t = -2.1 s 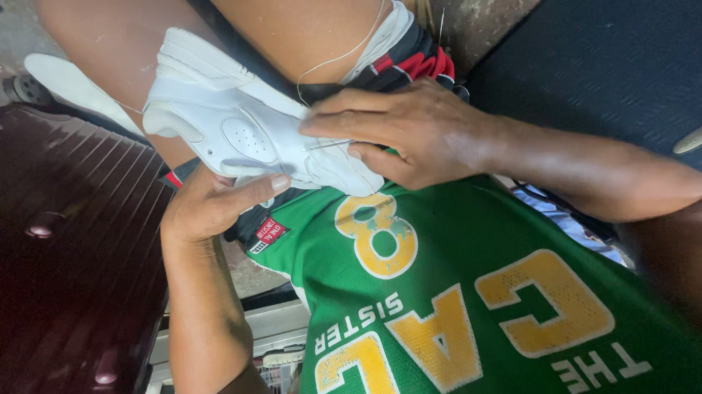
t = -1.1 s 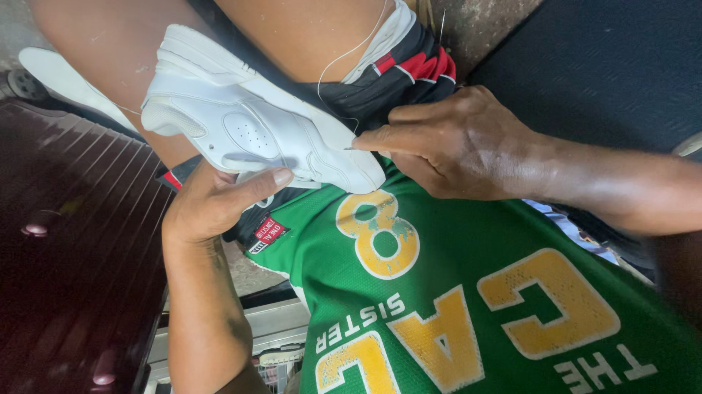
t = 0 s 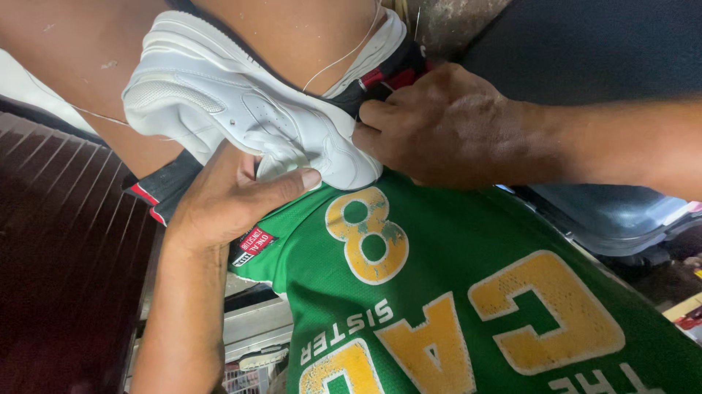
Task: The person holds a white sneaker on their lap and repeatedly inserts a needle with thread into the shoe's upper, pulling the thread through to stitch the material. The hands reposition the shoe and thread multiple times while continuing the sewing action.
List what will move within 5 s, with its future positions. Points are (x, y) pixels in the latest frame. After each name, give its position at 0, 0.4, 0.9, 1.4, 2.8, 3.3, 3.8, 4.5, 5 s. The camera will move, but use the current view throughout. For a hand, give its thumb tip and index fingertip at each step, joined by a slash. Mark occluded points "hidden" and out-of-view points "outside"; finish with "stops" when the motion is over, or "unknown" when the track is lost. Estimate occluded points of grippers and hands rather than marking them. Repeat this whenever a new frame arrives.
white sneaker: (250, 107) (242, 105) (244, 116) (207, 136) (270, 115) (287, 121) (271, 124) (268, 115) (267, 112)
wooden-handled stitching awl: hidden hidden hidden (423, 115) (423, 115) (398, 133) (375, 152) hidden hidden
white thread: (340, 59) (340, 59) (340, 59) (178, 139) (348, 50) (350, 53) (350, 59) (348, 51) (339, 57)
left hand: (313, 180)/(317, 138) (315, 185)/(314, 142) (310, 156)/(284, 151) (144, 165)/(127, 156) (290, 158)/(281, 158) (286, 163)/(296, 137) (285, 172)/(291, 142) (284, 161)/(287, 136) (286, 158)/(289, 128)
right hand: (388, 144)/(385, 134) (373, 156)/(364, 138) (366, 146)/(356, 133) (300, 217)/(246, 180) (335, 217)/(287, 210) (403, 155)/(392, 133) (384, 162)/(390, 152) (393, 149)/(390, 133) (372, 142)/(411, 109)

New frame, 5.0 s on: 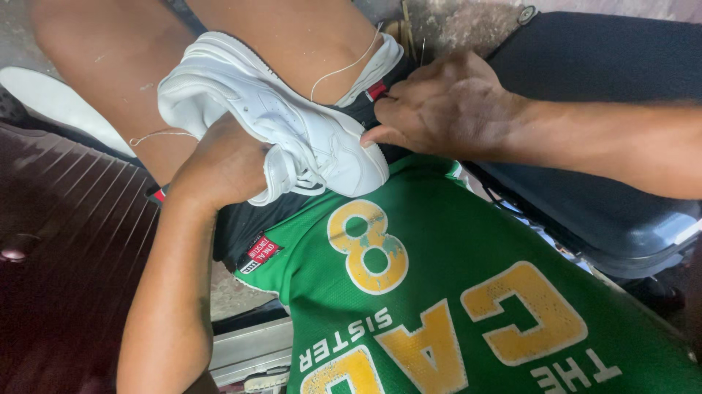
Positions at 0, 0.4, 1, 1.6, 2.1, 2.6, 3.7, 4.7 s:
white sneaker: (274, 118) (278, 117) (254, 109) (245, 98) (253, 111) (251, 113) (282, 130) (276, 121)
wooden-handled stitching awl: hidden (397, 95) (392, 113) (387, 127) (396, 120) (468, 28) (389, 138) (382, 140)
white thread: (340, 70) (343, 65) (357, 68) (364, 57) (366, 78) (366, 55) (345, 75) (339, 74)
left hand: (291, 160)/(294, 133) (292, 151)/(287, 132) (393, 124)/(381, 99) (320, 146)/(314, 96) (366, 176)/(351, 85) (373, 177)/(331, 63) (246, 156)/(233, 159) (237, 146)/(230, 135)
right hand: (370, 142)/(406, 112) (408, 99)/(452, 80) (408, 124)/(442, 104) (365, 170)/(347, 126) (368, 153)/(373, 139) (485, 24)/(491, 33) (359, 185)/(345, 119) (353, 185)/(335, 121)

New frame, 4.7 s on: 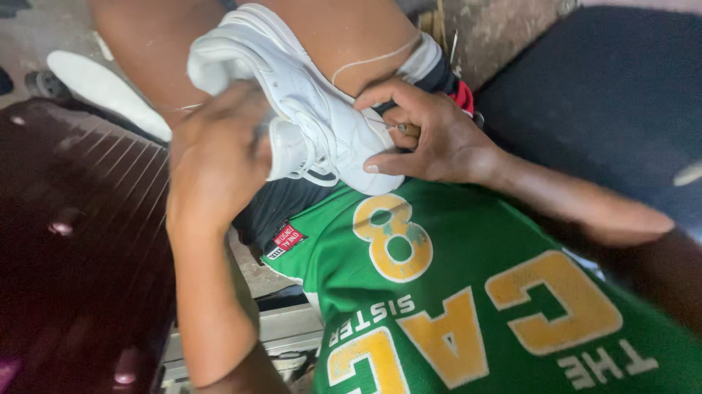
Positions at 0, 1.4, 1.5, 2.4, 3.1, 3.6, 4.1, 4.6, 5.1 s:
wooden-handled stitching awl: (404, 129) (356, 75) (371, 87) (455, 87) (379, 104) (346, 86) (372, 106) (397, 127) (379, 142)
white thread: (367, 61) (183, 99) (183, 101) (396, 123) (399, 57) (412, 69) (393, 33) (388, 56) (388, 56)
left hand: (264, 124)/(257, 113) (290, 139)/(282, 127) (287, 140)/(280, 128) (291, 144)/(279, 130) (311, 151)/(301, 135) (323, 156)/(311, 137) (284, 117)/(258, 119) (298, 144)/(310, 128) (305, 160)/(309, 134)
right hand: (371, 171)/(359, 108) (367, 97)/(327, 60) (370, 101)/(344, 76) (417, 114)/(422, 112) (347, 114)/(374, 123) (315, 89)/(333, 105) (448, 14)/(430, 17) (406, 133)/(385, 117) (412, 147)/(385, 137)

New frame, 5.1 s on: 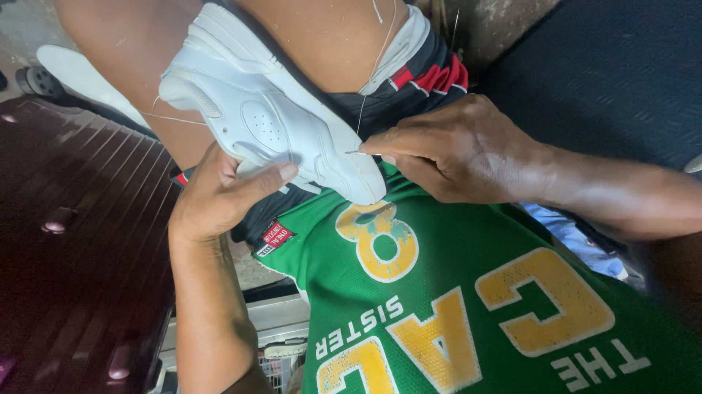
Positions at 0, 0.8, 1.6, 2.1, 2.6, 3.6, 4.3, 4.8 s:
white sneaker: (272, 116) (270, 109) (270, 101) (268, 94) (269, 112) (268, 113) (272, 114) (287, 123)
wooden-handled stitching awl: (362, 152) (361, 145) hidden hidden hidden (427, 82) stops
white thread: (380, 57) (380, 57) (380, 57) (380, 57) (380, 57) (380, 57) (368, 56) (369, 78)
left hand: (287, 173)/(291, 144) (294, 166)/(298, 140) (319, 158)/(320, 133) (319, 143)/(317, 123) (108, 137)/(126, 152) (225, 166)/(177, 123) (231, 159)/(222, 161) (257, 128)/(267, 116)
right hand: (398, 154)/(370, 144) (400, 158)/(372, 134) (382, 138)/(375, 134) (349, 134)/(345, 122) (358, 130)/(366, 118) (329, 184)/(313, 174) (336, 188)/(319, 179) (340, 194)/(325, 188)

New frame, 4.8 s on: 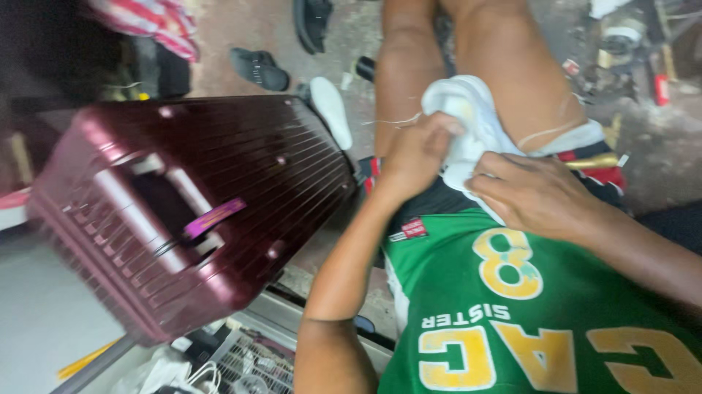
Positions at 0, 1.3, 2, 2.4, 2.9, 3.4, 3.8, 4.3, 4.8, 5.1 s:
white sneaker: (472, 134) (474, 157) (471, 151) (470, 150) (483, 151) (491, 139) (534, 115) (511, 115) (507, 126) (503, 137)
wooden-handled stitching awl: (588, 162) hidden hidden hidden hidden (590, 159) (577, 156) (575, 160) (572, 164) (585, 183)
white thread: (543, 134) (551, 135) (555, 129) (554, 132) (562, 132) (567, 125) (556, 125) (587, 120) (615, 114) (526, 166)
left hand: (449, 129)/(458, 125) (464, 170)/(474, 155) (462, 171)/(473, 155) (461, 171)/(473, 154) (471, 170)/(486, 151) (484, 158)/(488, 145) (511, 123)/(514, 100) (560, 152)/(557, 151) (519, 155)/(521, 110) (505, 149)/(514, 109)
right hand: (481, 199)/(474, 187) (555, 190)/(559, 181) (558, 188)/(563, 177) (560, 188)/(561, 178) (547, 184)/(584, 171) (591, 157)/(628, 147) (599, 168)/(652, 164) (568, 189)/(614, 187) (538, 187)/(551, 116) (555, 205)/(549, 182)

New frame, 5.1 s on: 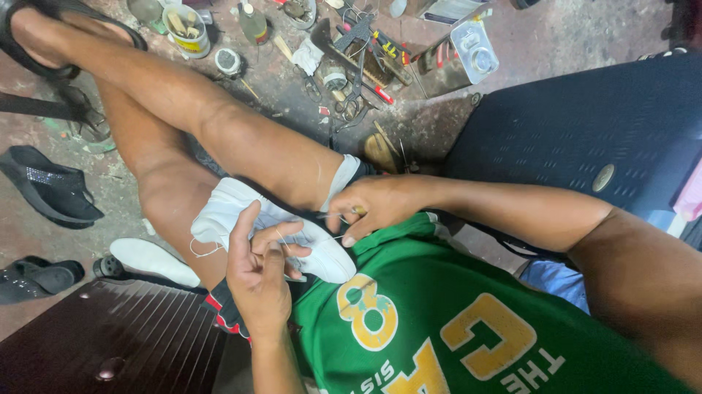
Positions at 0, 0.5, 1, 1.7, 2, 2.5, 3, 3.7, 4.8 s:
white sneaker: (269, 230) (244, 226) (240, 223) (245, 238) (255, 230) (255, 228) (256, 225) (248, 227) (240, 229)
wooden-handled stitching awl: (358, 210) (326, 220) (327, 215) (329, 208) (327, 224) (332, 223) (330, 222) (315, 211) (279, 214)
white thread: (305, 235) (296, 227) (306, 216) (294, 164) (302, 154) (166, 254) (305, 153) (298, 149) (274, 181)
left hand: (275, 241)/(256, 206) (337, 257)/(285, 194) (332, 251)/(261, 186) (188, 257)/(194, 246) (249, 252)/(232, 246) (89, 260)/(88, 300) (229, 247)/(224, 231) (247, 248)/(240, 237) (262, 256)/(255, 249)
right hand: (348, 247)/(336, 226) (322, 241)/(321, 232) unknown

